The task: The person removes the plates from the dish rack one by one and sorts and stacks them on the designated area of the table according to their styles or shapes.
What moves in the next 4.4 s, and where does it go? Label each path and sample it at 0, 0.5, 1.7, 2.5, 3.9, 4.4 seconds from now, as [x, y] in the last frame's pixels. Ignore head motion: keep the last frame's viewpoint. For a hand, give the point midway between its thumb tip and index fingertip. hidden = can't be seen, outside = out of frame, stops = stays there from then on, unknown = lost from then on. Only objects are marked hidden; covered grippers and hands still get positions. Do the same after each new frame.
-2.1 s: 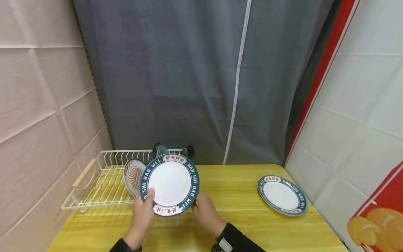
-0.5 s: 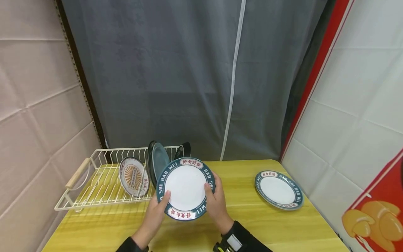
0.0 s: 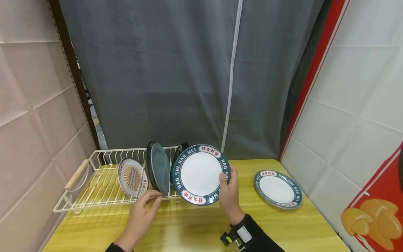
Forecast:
white plate with teal lettered rim: [201, 174] [229, 163] [279, 179] [276, 186] [272, 187] [272, 187]
left hand: [162, 198] [148, 200] stops
right hand: [226, 168] [254, 162] [309, 185] [303, 195] [283, 177] [240, 172]

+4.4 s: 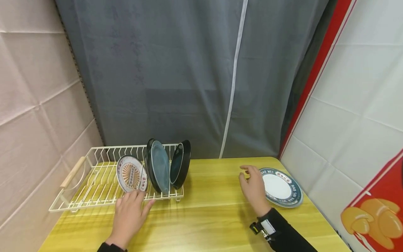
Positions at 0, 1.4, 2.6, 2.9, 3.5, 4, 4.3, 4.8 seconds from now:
white plate with orange sunburst: [132, 174] [132, 174] [133, 176] [132, 176] [130, 175] [114, 151] [111, 141] [143, 154]
left hand: [149, 199] [150, 199] [120, 164] [119, 167] [116, 177] [99, 156] [96, 149] [128, 161]
right hand: [243, 171] [179, 200] stops

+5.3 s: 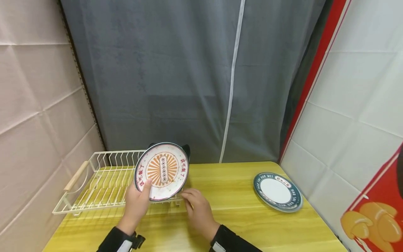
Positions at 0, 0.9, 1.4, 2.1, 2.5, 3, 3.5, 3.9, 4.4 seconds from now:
white plate with orange sunburst: [162, 171] [184, 185] [190, 189] [207, 176] [234, 165] [278, 171] [282, 182] [278, 188] [277, 189]
left hand: [149, 176] [172, 188] [177, 191] [167, 200] [154, 199] stops
right hand: [182, 199] [209, 173] [211, 179] [230, 171] [257, 164] [303, 177] [309, 189] [303, 194] [301, 196]

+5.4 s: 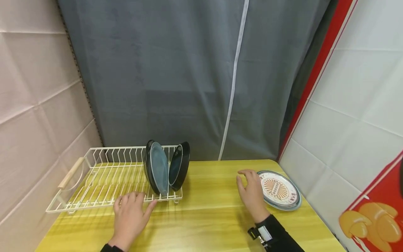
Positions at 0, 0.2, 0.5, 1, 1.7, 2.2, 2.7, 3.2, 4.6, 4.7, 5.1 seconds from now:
cream plate with black striped rim: [149, 167] [149, 167] [149, 167] [149, 167] [148, 163] [148, 161] [138, 153] [125, 140] [187, 179] [190, 180] [196, 184]
left hand: [150, 200] [150, 199] [150, 199] [151, 200] [143, 160] [141, 162] [120, 155] [97, 152] [164, 181] [168, 182] [174, 185]
right hand: [240, 176] [219, 178] [188, 192] [178, 201] [177, 202] [177, 202] [176, 202] [177, 202] [218, 169] [221, 170] [223, 174]

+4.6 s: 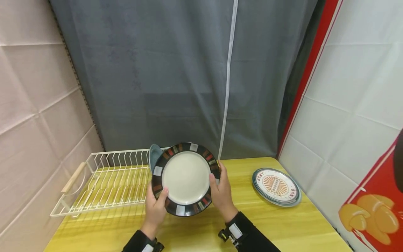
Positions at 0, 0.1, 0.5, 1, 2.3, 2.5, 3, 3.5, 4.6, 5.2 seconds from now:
cream plate with black striped rim: [186, 178] [189, 180] [194, 183] [201, 185] [227, 181] [225, 185] [224, 187] [223, 189] stops
left hand: [164, 182] [167, 183] [174, 185] [171, 189] [152, 206] stops
right hand: [217, 168] [220, 169] [221, 172] [230, 175] [255, 182] [252, 185] [250, 187] [249, 189] [248, 186] [205, 182]

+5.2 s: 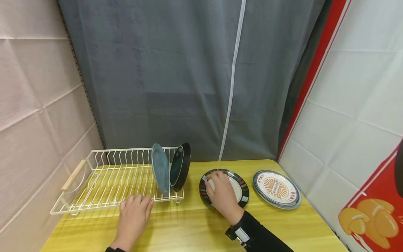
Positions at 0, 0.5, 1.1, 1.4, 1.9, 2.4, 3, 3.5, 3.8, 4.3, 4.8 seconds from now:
plain blue-gray plate: [161, 170] [161, 170] [161, 170] [161, 170] [160, 170] [160, 169] [145, 144] [148, 152] [158, 161] [181, 178] [190, 186]
left hand: [152, 206] [152, 205] [151, 197] [145, 169] [151, 157] [150, 164] [132, 152] [134, 164] [142, 173] [164, 186] [172, 192]
right hand: [207, 183] [176, 201] [176, 202] [176, 201] [176, 201] [176, 202] [176, 202] [174, 200] [187, 183] [213, 171] [219, 177]

